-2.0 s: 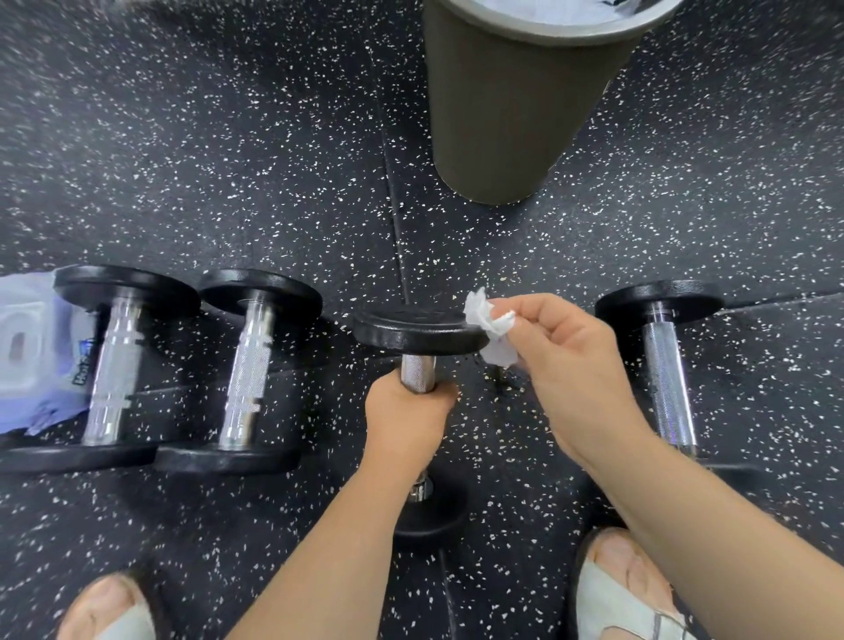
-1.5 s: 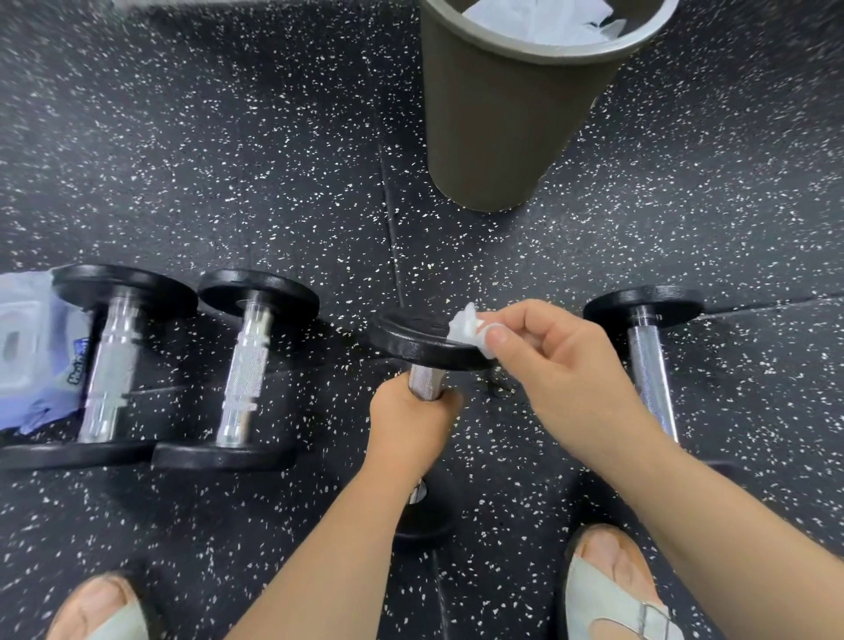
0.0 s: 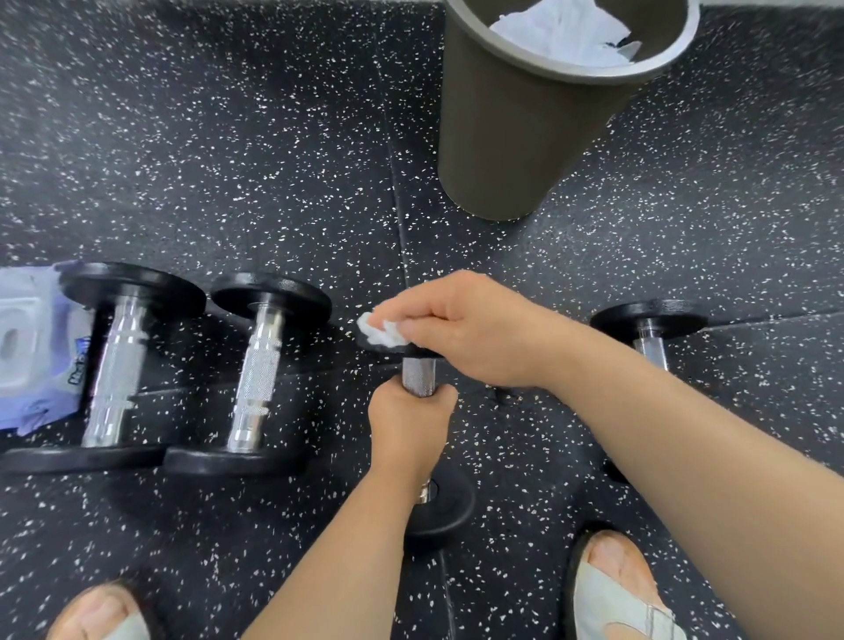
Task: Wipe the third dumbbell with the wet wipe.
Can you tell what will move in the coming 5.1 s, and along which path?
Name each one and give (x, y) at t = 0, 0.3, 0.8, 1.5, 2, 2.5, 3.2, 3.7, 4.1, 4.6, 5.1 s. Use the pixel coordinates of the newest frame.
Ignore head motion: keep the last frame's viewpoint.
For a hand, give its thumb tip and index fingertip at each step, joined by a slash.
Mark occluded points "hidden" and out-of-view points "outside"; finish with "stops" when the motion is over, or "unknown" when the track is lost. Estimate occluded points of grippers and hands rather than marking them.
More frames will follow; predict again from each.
black dumbbell with chrome handle: (422, 422) (422, 425) (371, 390) (392, 376) (384, 383) (378, 379) (391, 381) (418, 373) (430, 388) (435, 393) (422, 394)
white wet wipe: (381, 330) (411, 310) (320, 293) (424, 276) (347, 269) (421, 287) (430, 282) (519, 320) (513, 323) (537, 348) (582, 355)
left hand: (445, 390)/(430, 401) (445, 396)/(425, 406) (396, 356)/(376, 368) (421, 349)/(402, 362) (412, 352)/(396, 366) (407, 349)/(390, 362) (423, 352)/(404, 368) (449, 347)/(437, 349) (448, 361)/(437, 372) (414, 380)/(402, 378) (425, 411)/(442, 389)
right hand: (400, 324)/(363, 331) (433, 310)/(423, 325) (341, 279)/(300, 285) (446, 277)/(440, 308) (344, 262)/(337, 283) (454, 296)/(449, 313) (428, 272)/(410, 288) (524, 308)/(503, 303) (514, 306)/(495, 302) (528, 323)/(516, 345) (599, 360)/(588, 355)

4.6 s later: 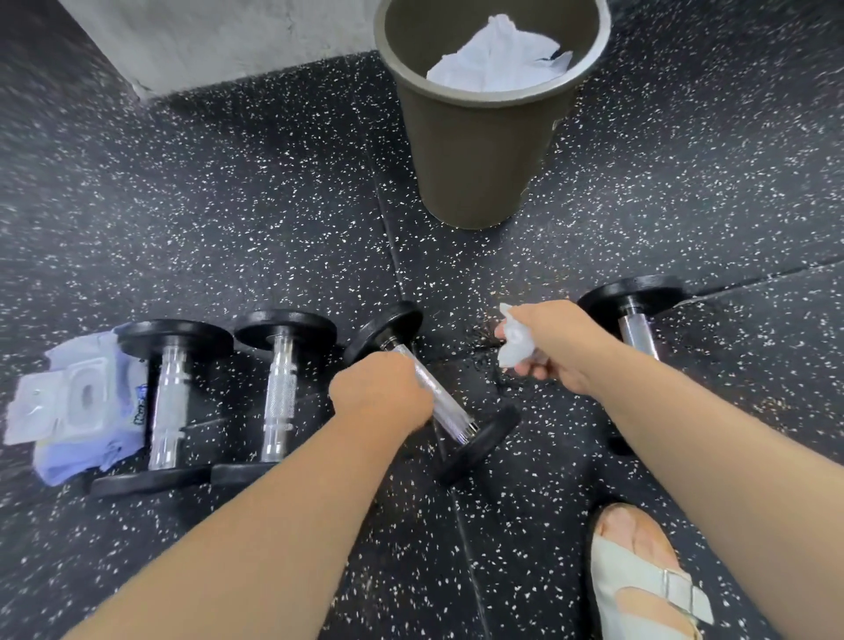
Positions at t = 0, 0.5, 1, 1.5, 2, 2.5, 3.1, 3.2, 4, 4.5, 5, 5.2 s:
black dumbbell with chrome handle: (431, 392) (426, 395) (428, 390) (417, 397) (415, 388) (426, 372) (431, 380) (432, 380) (436, 378) (433, 385) stops
white wet wipe: (516, 339) (560, 339) (560, 301) (537, 314) (530, 348) (477, 325) (472, 316) (473, 316) (481, 307) (495, 320) (487, 311) (480, 313)
left hand: (411, 383)/(400, 383) (429, 410)/(444, 389) (460, 396)/(454, 386) (432, 381)/(414, 384) (438, 359)/(433, 368) (442, 347)/(431, 347) (447, 356)/(439, 353) (447, 356)/(438, 350) (451, 361)/(447, 349) (451, 369)/(454, 358) (460, 368)/(442, 353) (463, 368)/(450, 357)
right hand: (504, 318)/(497, 339) (575, 341)/(565, 338) (567, 289)/(563, 304) (538, 298)/(542, 311) (520, 331)/(529, 338) (481, 328)/(478, 323) (469, 306)/(457, 298) (464, 315)/(457, 301) (489, 276)/(455, 283) (521, 291)/(461, 305) (507, 281)/(461, 290) (503, 279)/(449, 290)

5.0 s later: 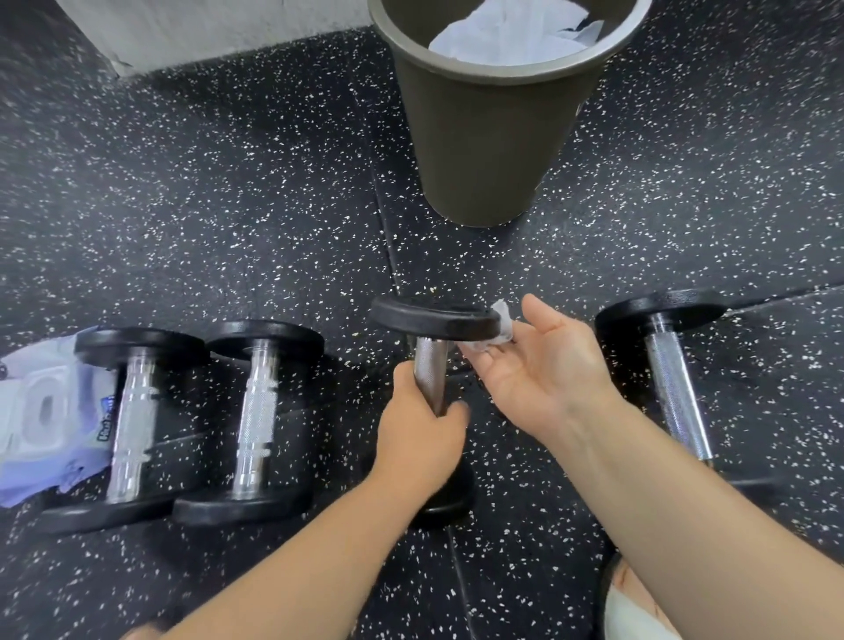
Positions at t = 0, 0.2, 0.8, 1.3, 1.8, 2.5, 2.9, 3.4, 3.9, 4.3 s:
black dumbbell with chrome handle: (429, 402) (425, 409) (437, 408) (433, 408) (418, 413) (419, 417) (419, 406) (429, 418) (425, 418) (419, 424)
white wet wipe: (494, 329) (486, 334) (504, 343) (478, 297) (472, 340) (479, 348) (475, 330) (469, 309) (470, 310) (484, 347)
left hand: (461, 392)/(441, 373) (465, 393)/(451, 381) (465, 397)/(462, 406) (471, 387)/(450, 376) (451, 389)/(438, 398) (449, 401)/(437, 403) (459, 391)/(424, 372) (474, 396)/(455, 399) (460, 402)/(453, 402) (461, 393)/(454, 384)
right hand: (520, 295)/(465, 303) (515, 296)/(451, 305) (554, 292)/(465, 316) (524, 267)/(441, 302) (523, 274)/(431, 315) (546, 279)/(449, 318) (527, 269)/(446, 308) (521, 257)/(429, 316) (515, 265)/(431, 312) (539, 278)/(446, 323)

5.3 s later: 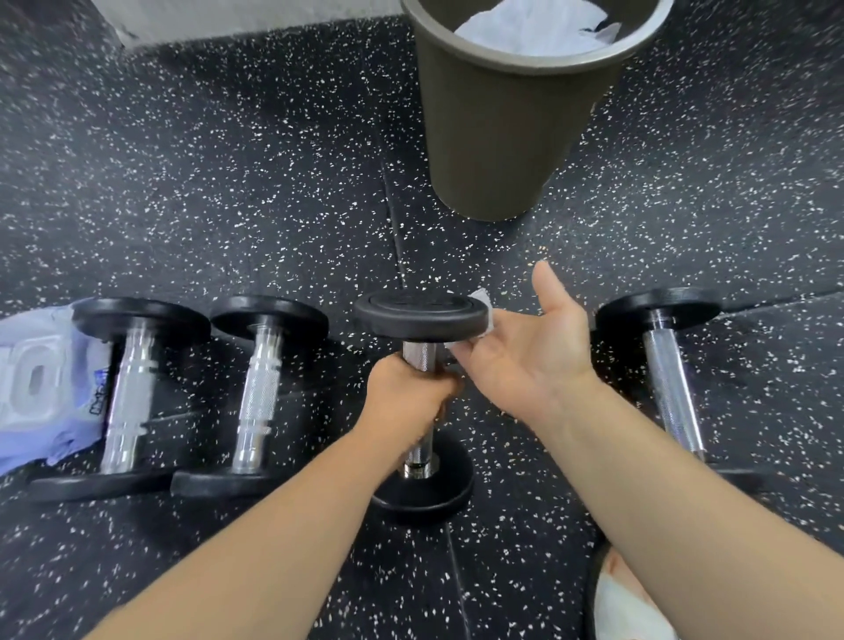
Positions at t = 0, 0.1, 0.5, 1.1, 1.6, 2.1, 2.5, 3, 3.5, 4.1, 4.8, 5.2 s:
black dumbbell with chrome handle: (421, 399) (421, 396) (432, 411) (421, 402) (428, 406) (425, 413) (453, 438) (449, 431) (457, 429) (449, 421) (417, 401) (407, 399)
white wet wipe: (480, 314) (478, 314) (463, 296) (548, 330) (505, 316) (510, 339) (448, 316) (491, 315) (447, 332) (457, 327) (392, 292) (469, 307)
left hand: (460, 384)/(453, 382) (459, 383)/(437, 363) (475, 386)/(458, 392) (458, 377)/(447, 389) (461, 384)/(447, 386) (459, 399)/(434, 397) (482, 433)/(463, 443) (478, 429)/(456, 424) (517, 422)/(493, 414) (515, 404)/(501, 388) (457, 377)/(445, 372) (444, 365)/(430, 376)
right hand: (534, 254)/(439, 298) (532, 256)/(441, 297) (537, 256)/(434, 300) (549, 353)/(533, 324) (510, 334)/(485, 331) (514, 342)/(495, 332) (479, 315)/(460, 320) (506, 328)/(496, 323) (470, 328)/(451, 340) (499, 374)/(461, 354) (439, 323)/(402, 313) (477, 342)/(465, 291)

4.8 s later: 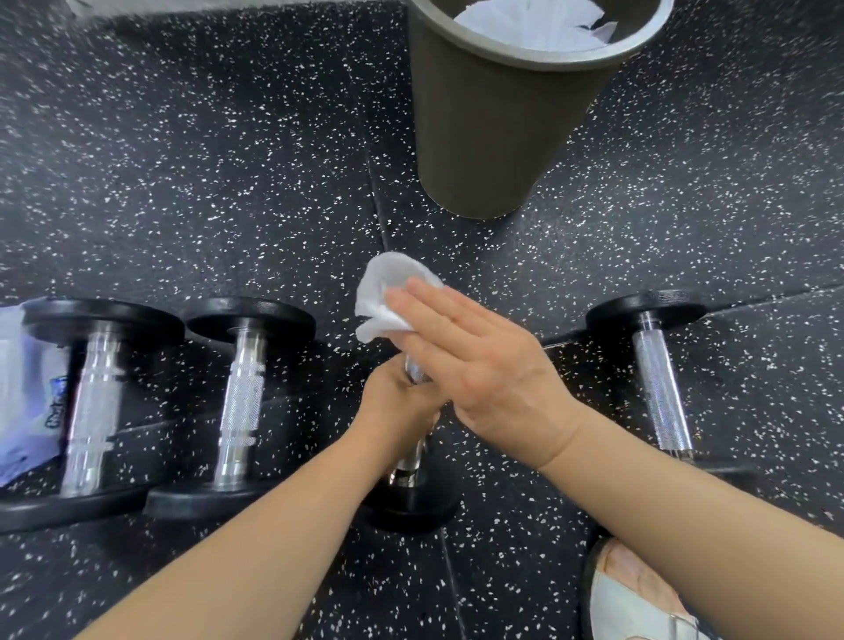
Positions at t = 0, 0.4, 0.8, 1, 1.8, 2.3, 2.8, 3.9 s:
black dumbbell with chrome handle: (414, 406) (403, 404) (399, 403) (408, 408) (410, 420) (405, 415) (409, 419) (394, 417)
white wet wipe: (392, 294) (468, 309) (431, 293) (456, 299) (446, 306) (472, 321) (376, 291) (349, 294)
left hand: (454, 380)/(444, 377) (440, 368)/(426, 380) (441, 361)/(445, 367) (434, 380)/(427, 391) (446, 403)/(428, 400) (443, 397)/(429, 398) (440, 399)/(427, 402) (425, 390)/(413, 398)
right hand: (444, 328)/(401, 316) (477, 345)/(464, 293) (409, 339)/(430, 275) (457, 300)/(431, 302) (471, 288)/(439, 305) (474, 317)/(471, 359) (392, 294)/(369, 306) (332, 288)/(367, 344)

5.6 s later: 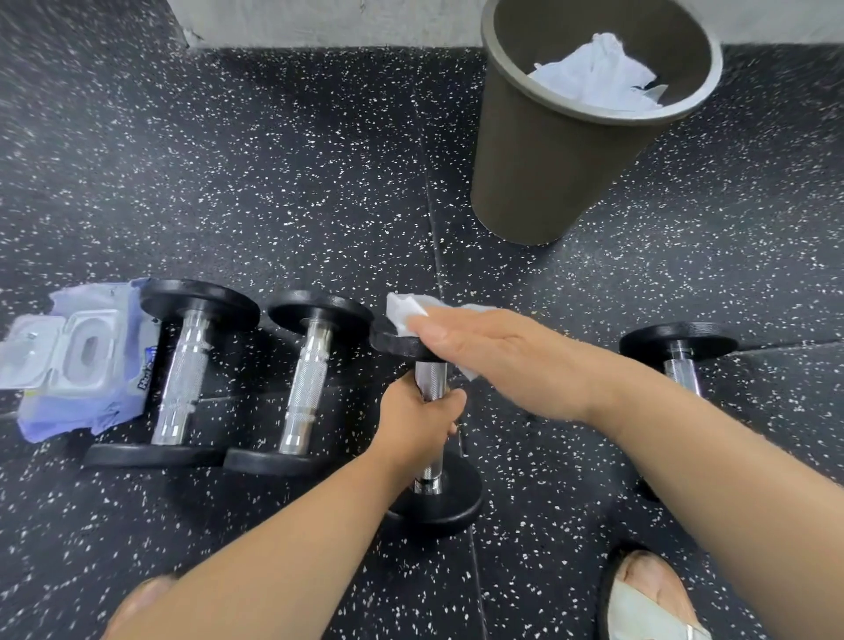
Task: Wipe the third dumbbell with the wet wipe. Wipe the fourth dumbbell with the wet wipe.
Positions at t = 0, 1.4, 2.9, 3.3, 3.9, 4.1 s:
black dumbbell with chrome handle: (430, 416) (431, 412) (452, 390) (467, 384) (458, 388) (460, 389)
white wet wipe: (414, 314) (454, 307) (494, 374) (482, 375) (488, 399) (517, 393)
left hand: (460, 390)/(453, 396) (453, 391)/(454, 395) (476, 393)/(457, 370) (491, 416)/(470, 353) (469, 408)/(461, 368) (459, 395)/(456, 343)
right hand: (421, 339)/(399, 333) (477, 285)/(428, 315) (493, 350)/(490, 354) (452, 366)/(466, 388) (468, 395)/(464, 375) (515, 382)/(508, 357)

